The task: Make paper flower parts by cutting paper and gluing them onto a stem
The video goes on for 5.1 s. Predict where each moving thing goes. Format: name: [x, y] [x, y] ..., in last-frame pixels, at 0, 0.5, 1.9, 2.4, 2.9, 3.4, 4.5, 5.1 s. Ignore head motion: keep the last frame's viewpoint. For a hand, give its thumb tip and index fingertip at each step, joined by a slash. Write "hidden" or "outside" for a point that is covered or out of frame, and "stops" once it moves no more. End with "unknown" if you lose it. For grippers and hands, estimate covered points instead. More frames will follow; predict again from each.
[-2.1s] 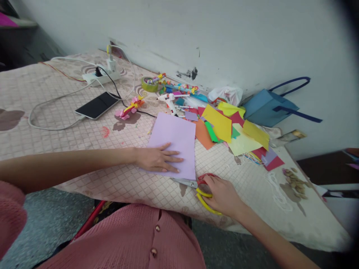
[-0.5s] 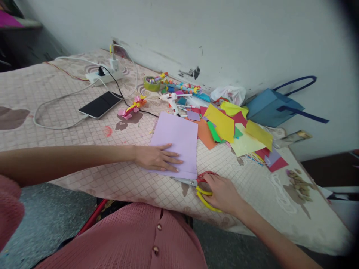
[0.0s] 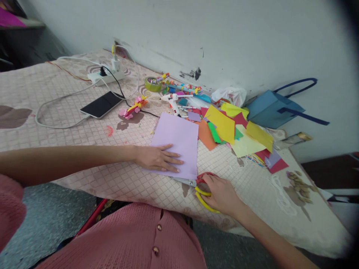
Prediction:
left hand: [166, 172]/[181, 175] [168, 172]/[182, 174] [163, 173]/[177, 176] [163, 172]/[178, 174] [162, 171]/[177, 174] [161, 170]/[176, 171] [167, 171]/[165, 170] [166, 169]/[172, 170]

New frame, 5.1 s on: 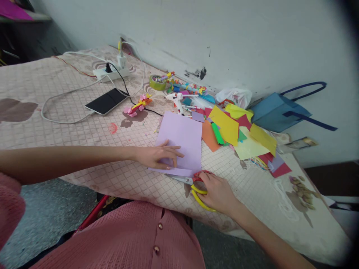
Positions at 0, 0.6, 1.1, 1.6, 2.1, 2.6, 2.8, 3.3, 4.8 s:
red and yellow scissors: [195, 185] [198, 187] [204, 190] [207, 191] [204, 189] [196, 184] [196, 184] [195, 184] [193, 183]
left hand: [169, 169]/[176, 169] [165, 169]/[166, 169] [167, 167]/[165, 168] unknown
right hand: [195, 190]/[198, 180] [198, 192]/[200, 183] [205, 195]/[207, 187] [208, 196]/[210, 187] [204, 194]/[207, 185] [195, 188]/[199, 181] stops

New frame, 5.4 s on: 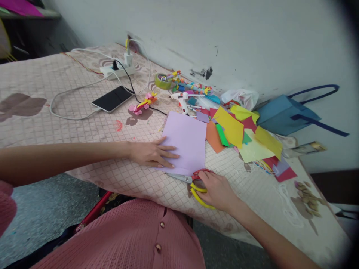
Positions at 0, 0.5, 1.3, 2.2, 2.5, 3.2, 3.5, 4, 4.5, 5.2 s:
red and yellow scissors: [195, 183] [192, 183] [194, 183] [190, 182] [188, 180] [187, 180] [187, 179] [186, 178] [184, 177] [183, 176]
left hand: [161, 168]/[175, 170] [161, 168]/[175, 170] [162, 166]/[176, 167] [160, 164]/[170, 168] [159, 165]/[166, 169] stops
right hand: [193, 189]/[198, 181] [192, 188]/[195, 180] [193, 190]/[197, 180] [190, 187]/[194, 179] [187, 186]/[192, 177] [187, 185]/[191, 178] [187, 184]/[191, 176] [186, 183]/[189, 174] [185, 183]/[188, 174] [183, 181]/[186, 173]

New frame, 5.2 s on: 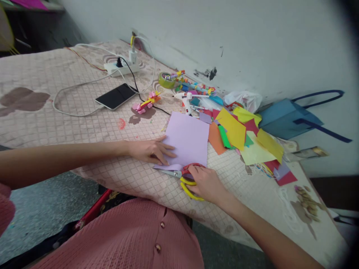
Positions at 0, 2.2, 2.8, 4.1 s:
red and yellow scissors: [185, 177] [276, 146] [220, 140] [229, 146]
large lilac paper sheet: [186, 141] [254, 134] [250, 143] [250, 143]
left hand: [162, 165]/[170, 171] [201, 136]/[192, 137] [198, 136]/[189, 139] [194, 125]/[193, 121]
right hand: [185, 182]/[188, 174] [273, 141]/[277, 141] [218, 142]/[223, 141] [198, 144]/[196, 137]

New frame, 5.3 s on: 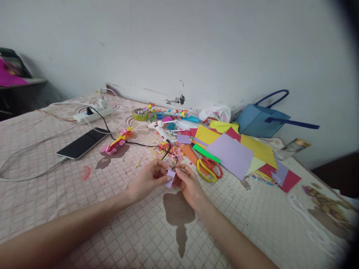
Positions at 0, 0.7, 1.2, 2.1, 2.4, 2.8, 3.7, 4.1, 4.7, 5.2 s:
narrow lilac paper strip: [171, 177] [173, 172] [174, 174] [178, 177] [177, 180] [172, 194] [167, 190] [183, 166] [176, 171] [176, 161]
left hand: [173, 179]/[168, 170] [175, 182]/[168, 182] [175, 183]/[167, 187] [175, 183]/[170, 194] [175, 185]/[173, 193] [176, 188]/[173, 190] [174, 182]/[169, 188] [164, 165]/[163, 156] [174, 182]/[171, 183] [173, 181]/[169, 179]
right hand: [178, 169]/[177, 169] [178, 170]/[181, 167] [181, 166]/[177, 170] [183, 165]/[182, 171] [181, 167]/[182, 174] [177, 171]/[178, 179] [184, 169]/[173, 174] [186, 173]/[184, 171] [185, 170]/[182, 161] [179, 174]/[173, 168]

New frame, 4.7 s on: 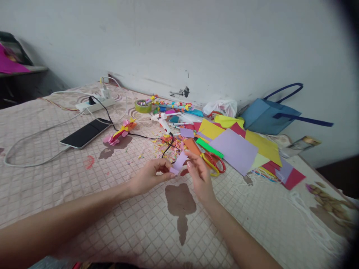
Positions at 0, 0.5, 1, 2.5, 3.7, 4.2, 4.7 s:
narrow lilac paper strip: [179, 164] [179, 153] [179, 160] [178, 161] [182, 161] [177, 170] [177, 169]
left hand: [176, 174]/[174, 175] [176, 173]/[172, 171] [177, 176]/[173, 166] [178, 177]/[174, 181] [179, 178]/[172, 182] stops
right hand: [189, 163]/[185, 154] [182, 167]/[176, 160] [179, 168]/[179, 164] [181, 165]/[186, 163] [180, 166]/[186, 165] [180, 166]/[187, 162] [179, 168]/[185, 156]

